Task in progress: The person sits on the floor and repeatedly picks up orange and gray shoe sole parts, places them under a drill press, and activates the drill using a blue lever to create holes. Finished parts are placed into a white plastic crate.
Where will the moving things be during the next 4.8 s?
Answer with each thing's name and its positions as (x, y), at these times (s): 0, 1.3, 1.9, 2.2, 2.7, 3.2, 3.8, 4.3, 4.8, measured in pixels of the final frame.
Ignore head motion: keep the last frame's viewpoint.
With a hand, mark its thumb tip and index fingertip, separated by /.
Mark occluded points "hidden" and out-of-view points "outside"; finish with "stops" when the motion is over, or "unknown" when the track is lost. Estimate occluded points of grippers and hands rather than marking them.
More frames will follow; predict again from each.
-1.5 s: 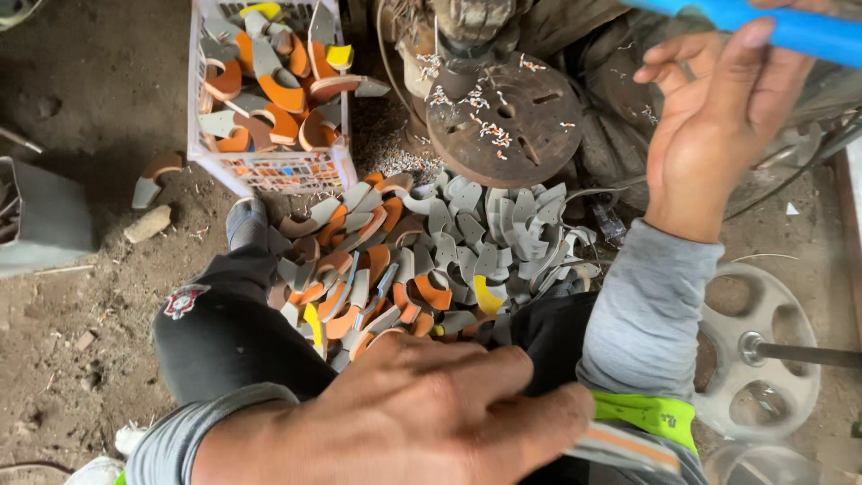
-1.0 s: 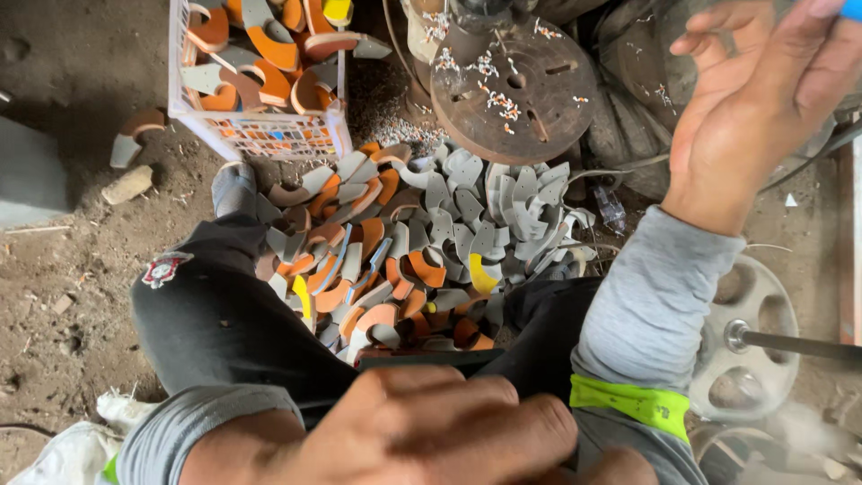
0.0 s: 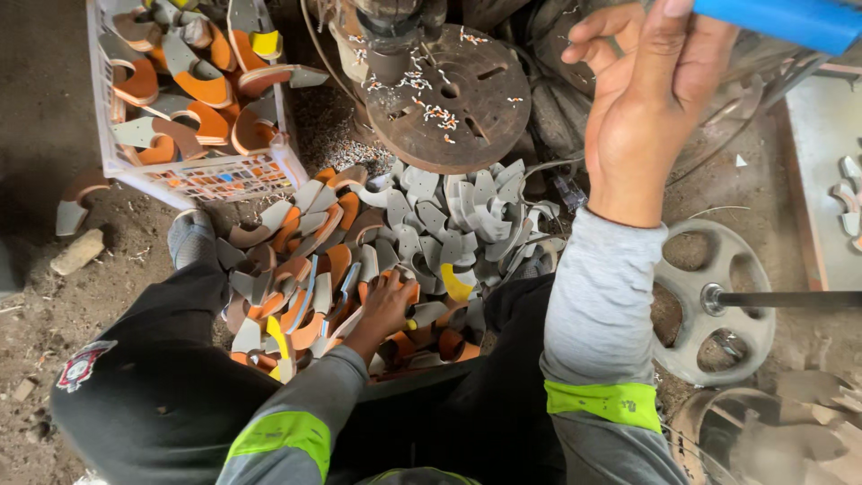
blue drill press lever: (774, 19) (726, 28) (671, 10) (666, 4) outside outside outside outside outside
orange and gray sole part: hidden (365, 263) (376, 201) (373, 194) (361, 159) (363, 145) stops
left hand: (397, 301)/(411, 279) (366, 282)/(357, 268) (363, 217)/(369, 212) (356, 208)/(366, 207) (361, 153)/(359, 170) (362, 139)/(368, 139) (360, 141)/(367, 136) (357, 142)/(363, 134) (354, 143)/(360, 136)
right hand: (673, 12)/outside (665, 19)/(654, 6) (670, 15)/outside (675, 15)/outside outside outside outside outside outside

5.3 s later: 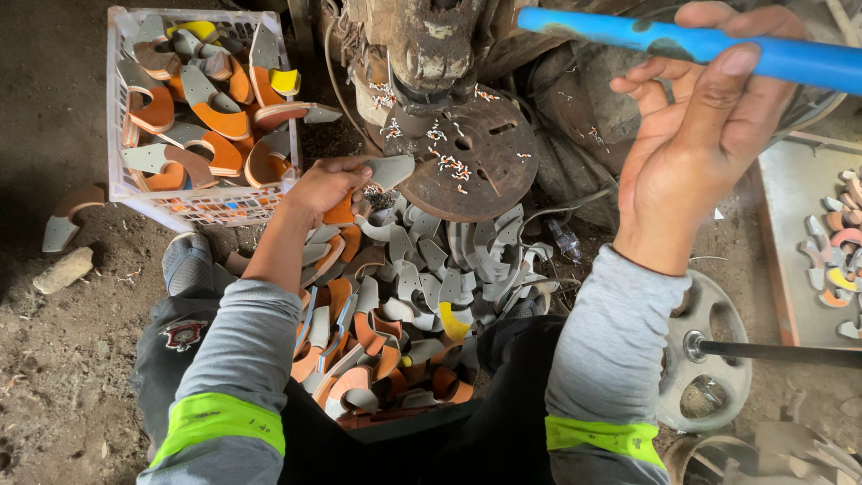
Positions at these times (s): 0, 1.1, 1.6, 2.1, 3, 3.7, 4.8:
blue drill press lever: (690, 44) (684, 84) (688, 97) (687, 95) (638, 138) (548, 18) (684, 89)
orange and gray sole part: (373, 175) (374, 176) (374, 177) (376, 175) (377, 176) (386, 176) (396, 173)
left hand: (372, 173)/(376, 164) (372, 173)/(376, 165) (371, 173)/(377, 163) (373, 172)/(379, 162) (374, 172)/(379, 164) (380, 171)/(384, 180) (393, 169)/(391, 181)
right hand: (743, 60)/(727, 49) (722, 95)/(705, 87) (716, 104)/(704, 97) (718, 104)/(707, 95) (679, 145)/(663, 140) (780, 12)/(767, 11) (718, 109)/(708, 92)

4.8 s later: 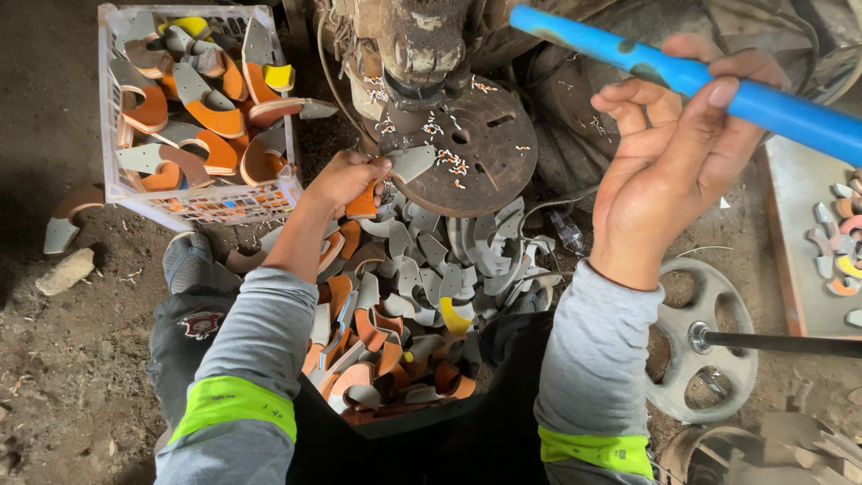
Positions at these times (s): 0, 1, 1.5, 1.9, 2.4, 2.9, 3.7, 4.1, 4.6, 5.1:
blue drill press lever: (687, 77) (682, 101) (549, 137) (590, 145) (631, 91) (686, 19) (686, 27) (683, 26) (692, 30) (697, 20)
orange and gray sole part: (393, 168) (395, 166) (393, 164) (396, 165) (392, 154) (388, 152) (402, 209) (392, 171) (274, 118) (385, 170)
left hand: (390, 164)/(389, 177) (391, 163)/(389, 175) (393, 160)/(391, 174) (391, 158)/(390, 173) (386, 151)/(387, 165) (383, 149)/(384, 164) (400, 199)/(394, 210) (388, 165)/(387, 175) (289, 116)/(294, 130) (381, 170)/(379, 183)
right hand: (723, 97)/(713, 79) (713, 115)/(703, 100) (603, 182)/(584, 182) (637, 155)/(617, 150) outside (715, 40)/outside (721, 54)/(753, 11) (725, 49)/(744, 8) (717, 57)/(742, 12) (719, 33)/outside

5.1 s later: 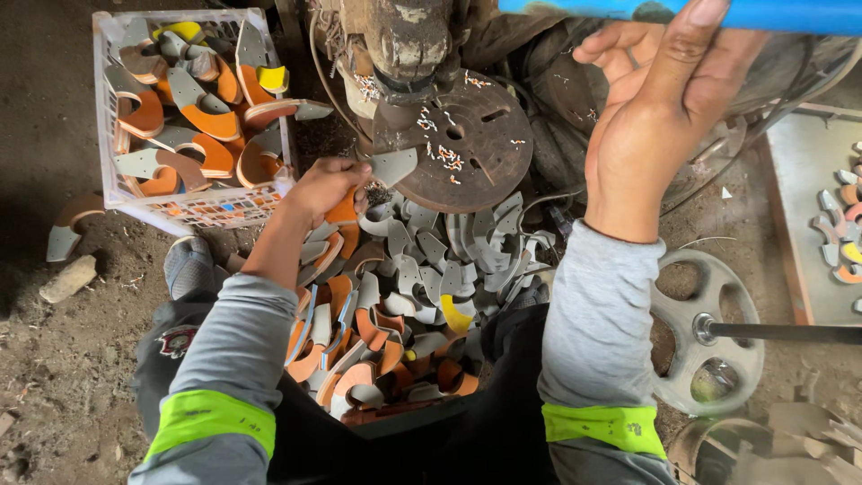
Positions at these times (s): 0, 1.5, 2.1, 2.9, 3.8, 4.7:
blue drill press lever: (680, 8) (658, 95) (514, 123) (655, 86) (678, 103) (707, 112)
orange and gray sole part: (376, 171) (378, 153) (380, 148) (360, 265) (228, 144) (195, 116)
left hand: (372, 171)/(371, 184) (376, 149)/(377, 166) (374, 149)/(377, 160) (352, 253)/(355, 254) (213, 156)/(207, 158) (382, 307)/(367, 288)
right hand: (702, 21)/outside (660, 98)/(656, 80) (557, 180)/(540, 177) (653, 93)/(659, 68) (651, 102)/(661, 77) (652, 102)/(671, 70)

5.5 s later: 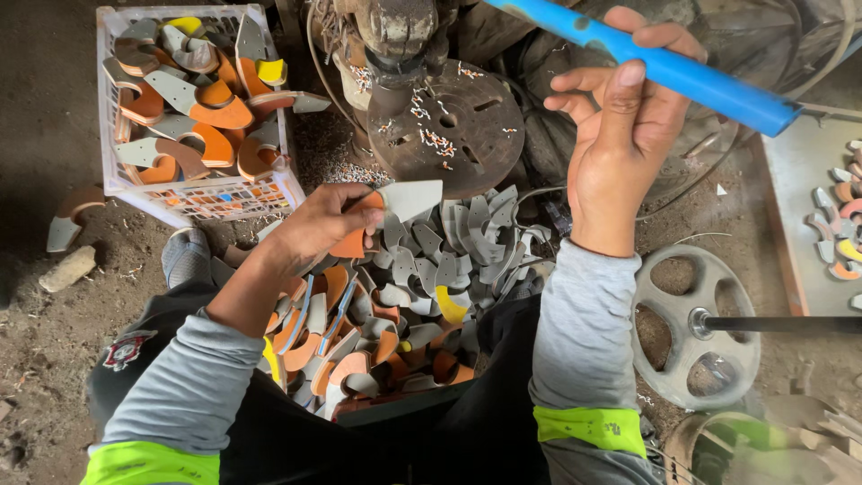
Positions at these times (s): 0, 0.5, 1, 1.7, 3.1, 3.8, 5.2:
blue drill press lever: (641, 61) (689, 57) (707, 67) hidden hidden hidden hidden
orange and gray sole part: (384, 203) (375, 191) hidden hidden hidden hidden (367, 170)
yellow and gray sole part: (447, 299) (447, 299) (447, 299) hidden (372, 239) (375, 240) (437, 285)
left hand: (379, 216)/(379, 220) (372, 201)/(373, 204) (437, 289)/(425, 286) (423, 277)/(401, 262) (346, 213)/(374, 214) (348, 216)/(374, 216) (373, 160)/(377, 171)
right hand: (636, 65)/(640, 43) (640, 55)/(645, 34) (630, 53)/(636, 39) (590, 37)/(585, 22) (362, 280)/(384, 261) (366, 277)/(388, 254) unknown

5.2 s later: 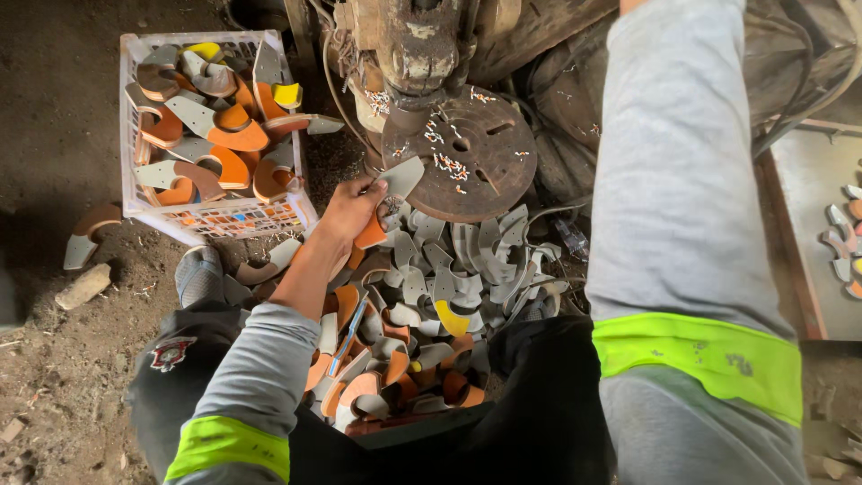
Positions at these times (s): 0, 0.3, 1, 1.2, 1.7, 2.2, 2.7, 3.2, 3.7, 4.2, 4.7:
blue drill press lever: hidden (643, 9) (653, 88) (650, 90) (643, 91) (640, 94) (648, 89) (638, 97) (637, 103) (649, 99) (598, 131)
orange and gray sole part: (380, 190) (382, 178) (372, 180) stops
left hand: (386, 181)/(390, 191) (384, 174)/(390, 182) (376, 175)/(378, 181) (375, 174)/(379, 181) (375, 172)/(379, 182) (375, 172)/(378, 180) (375, 173)/(375, 176) (376, 174)/(378, 178) stops

